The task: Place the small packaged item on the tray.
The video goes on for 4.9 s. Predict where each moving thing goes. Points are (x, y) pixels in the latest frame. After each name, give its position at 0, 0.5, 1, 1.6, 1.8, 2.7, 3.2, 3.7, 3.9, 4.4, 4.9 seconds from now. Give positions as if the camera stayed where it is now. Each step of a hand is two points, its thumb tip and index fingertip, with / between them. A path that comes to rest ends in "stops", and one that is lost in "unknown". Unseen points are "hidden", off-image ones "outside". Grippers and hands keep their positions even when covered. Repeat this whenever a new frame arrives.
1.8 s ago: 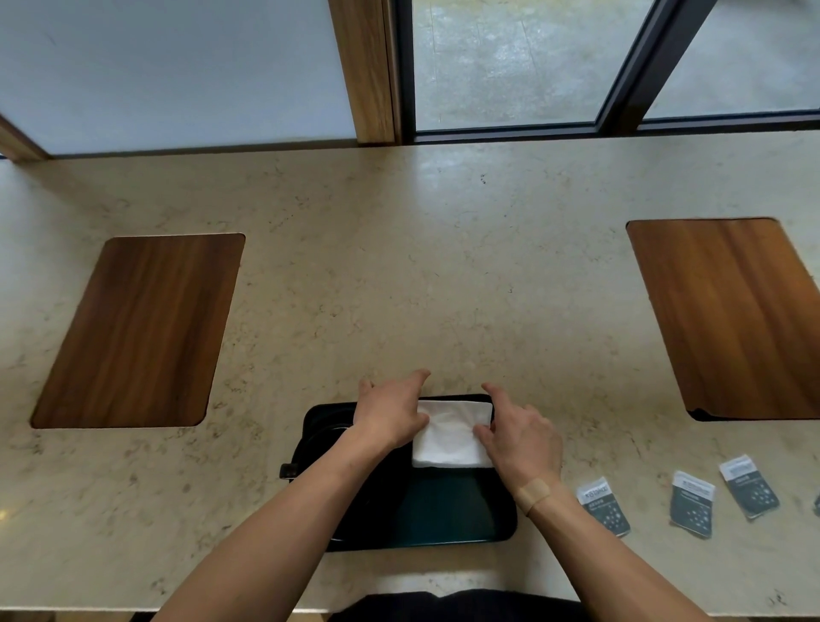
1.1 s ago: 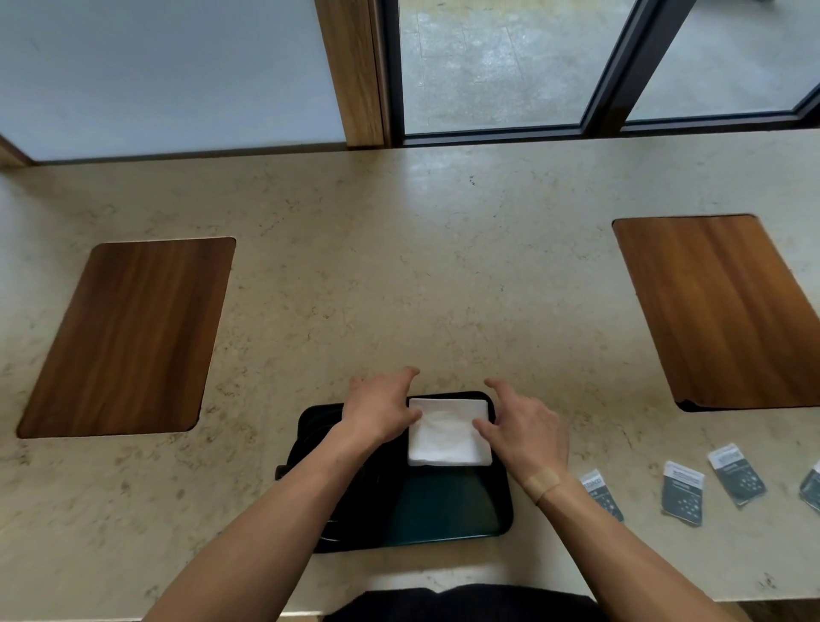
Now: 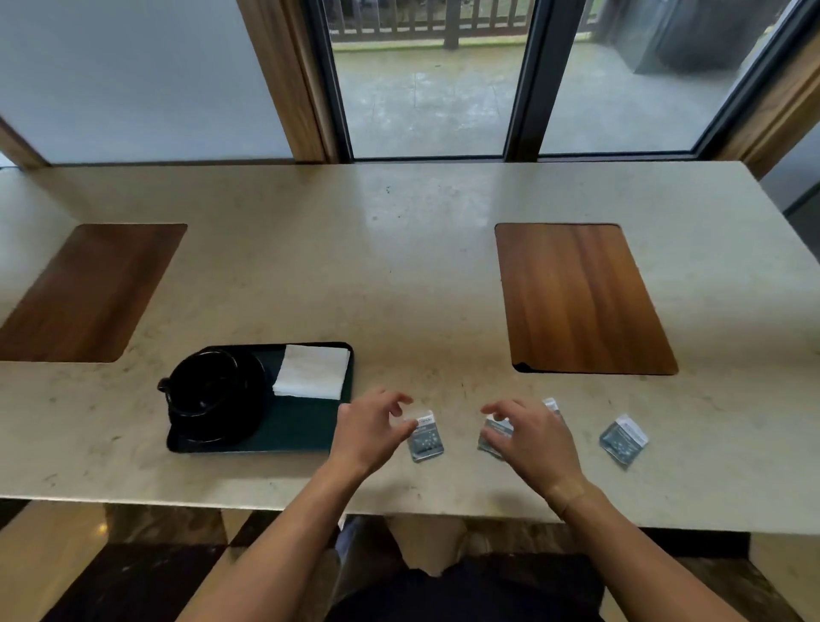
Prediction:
small grey and white packet: (424, 437) (424, 437) (424, 437) (425, 436) (426, 436) (498, 428) (551, 422) (551, 422) (552, 422) (553, 424) (558, 424)
small grey and white packet: (493, 437) (493, 437) (493, 437) (494, 434) (495, 437) (564, 452) (625, 441) (624, 441) (621, 443) (618, 443) (608, 448)
small grey and white packet: (552, 409) (552, 409) (552, 409) (552, 409) (552, 409) (552, 409) (552, 409) (554, 428) (552, 426) (553, 429) (559, 429)
small grey and white packet: (624, 440) (624, 440) (624, 440) (624, 440) (624, 440) (624, 440) (624, 440) (613, 444) (613, 446) (610, 448) (600, 453)
left hand: (419, 416)/(413, 399) (416, 423)/(404, 403) (425, 424)/(411, 405) (425, 428)/(412, 415) (426, 431)/(416, 421) (497, 429)/(496, 414) (545, 421)/(538, 405) (545, 418)/(539, 397) (546, 418)/(539, 399) (544, 419)/(539, 406) (544, 419)/(547, 412)
right hand: (481, 425)/(482, 408) (497, 438)/(507, 411) (493, 432)/(508, 406) (492, 434)/(506, 419) (491, 437)/(502, 421) (567, 448)/(569, 448) (629, 439)/(629, 435) (631, 436)/(643, 421) (623, 436)/(634, 422) (619, 437)/(637, 434) (612, 443)/(627, 441)

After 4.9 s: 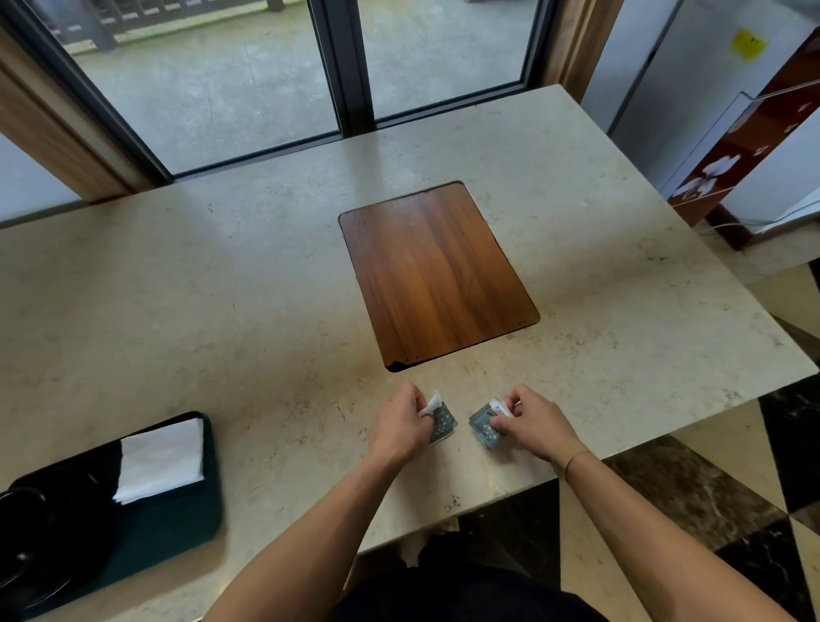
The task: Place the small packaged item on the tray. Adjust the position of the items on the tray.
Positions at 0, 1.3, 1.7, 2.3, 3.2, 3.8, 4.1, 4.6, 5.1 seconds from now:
black cup with saucer: (28, 536) (28, 536) (28, 536) (28, 536) (28, 536) (28, 536) (28, 536) (28, 536) (43, 524)
small grey and white packet: (438, 418) (131, 534) (142, 539) (150, 533) (148, 534) (139, 542) stops
small grey and white packet: (489, 423) (201, 506) (183, 523) (189, 518) (188, 518) (175, 522) stops
left hand: (426, 416)/(425, 409) (114, 542)/(116, 530) (131, 542)/(125, 533) (131, 529)/(120, 532) (126, 526)/(105, 509) (25, 562)/(20, 551) outside outside outside
right hand: (491, 417)/(503, 411) (202, 501)/(204, 493) (178, 516)/(184, 502) (184, 512)/(192, 492) (186, 499)/(195, 477) (170, 500)/(161, 487) (154, 502)/(140, 485) (95, 498)/(87, 474) (95, 495)/(94, 466)

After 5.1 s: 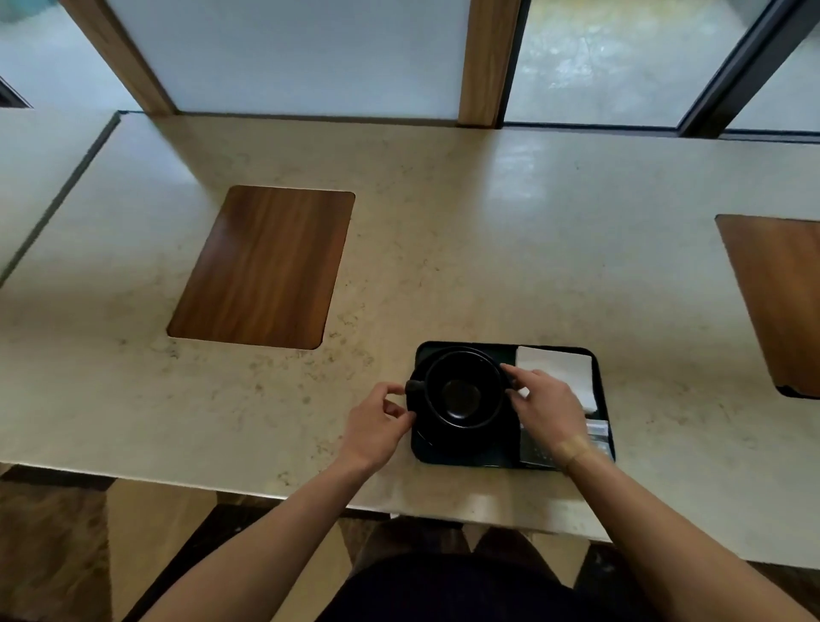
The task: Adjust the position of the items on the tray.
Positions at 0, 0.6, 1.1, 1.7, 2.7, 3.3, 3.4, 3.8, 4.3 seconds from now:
left hand: (417, 412)/(408, 392) (412, 383)/(416, 368) (417, 376)/(419, 360) (419, 411)/(411, 379) (415, 411)/(414, 375) (411, 407)/(411, 382) (411, 394)/(415, 371) (410, 371)/(433, 347) (417, 426)/(408, 392)
right hand: (508, 386)/(502, 360) (504, 415)/(513, 384) (503, 417)/(517, 390) (507, 377)/(498, 359) (505, 403)/(506, 370) (510, 402)/(507, 371) (507, 409)/(512, 380) (500, 431)/(514, 410) (506, 394)/(499, 353)

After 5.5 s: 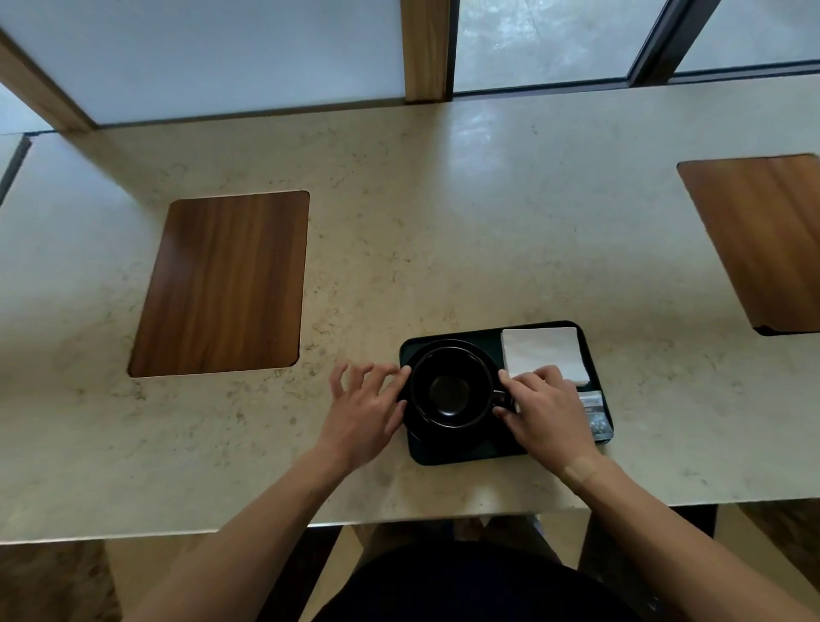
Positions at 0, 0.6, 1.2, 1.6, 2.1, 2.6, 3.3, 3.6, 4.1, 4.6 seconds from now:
left hand: (401, 402)/(400, 370) (399, 407)/(398, 374) (398, 405)/(396, 371) (428, 352)/(418, 320) (535, 370)/(527, 336) (525, 369)/(519, 344) (530, 367)/(520, 341) (530, 366)/(519, 337) (532, 369)/(525, 339) (531, 365)/(527, 336)
right hand: (498, 416)/(504, 377) (498, 393)/(495, 362) (500, 395)/(496, 360) (555, 389)/(559, 356) (590, 379)/(589, 346) (569, 385)/(569, 359) (563, 377)/(561, 350) stops

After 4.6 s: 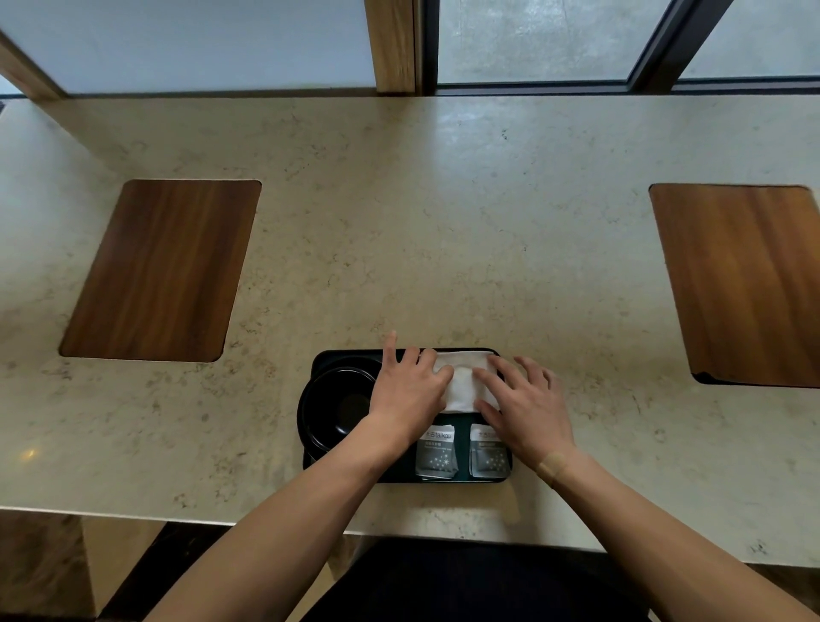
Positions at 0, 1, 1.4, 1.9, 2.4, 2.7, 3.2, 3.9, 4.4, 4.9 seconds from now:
left hand: (441, 389)/(444, 359) (387, 476)/(393, 473) (387, 464)/(391, 458) (395, 457)/(400, 452) (389, 461)/(396, 454) (392, 460)/(400, 448) (391, 462)/(400, 446) (428, 455)/(431, 450) (447, 457)/(465, 434) (462, 452)/(477, 423)
right hand: (480, 405)/(484, 373) (460, 488)/(465, 454) (468, 484)/(471, 455) (465, 472)/(471, 472) (467, 473)/(474, 462) (467, 466)/(471, 444) (467, 468)/(471, 445) (504, 462)/(511, 427) (510, 470)/(515, 430) (503, 471)/(506, 427)

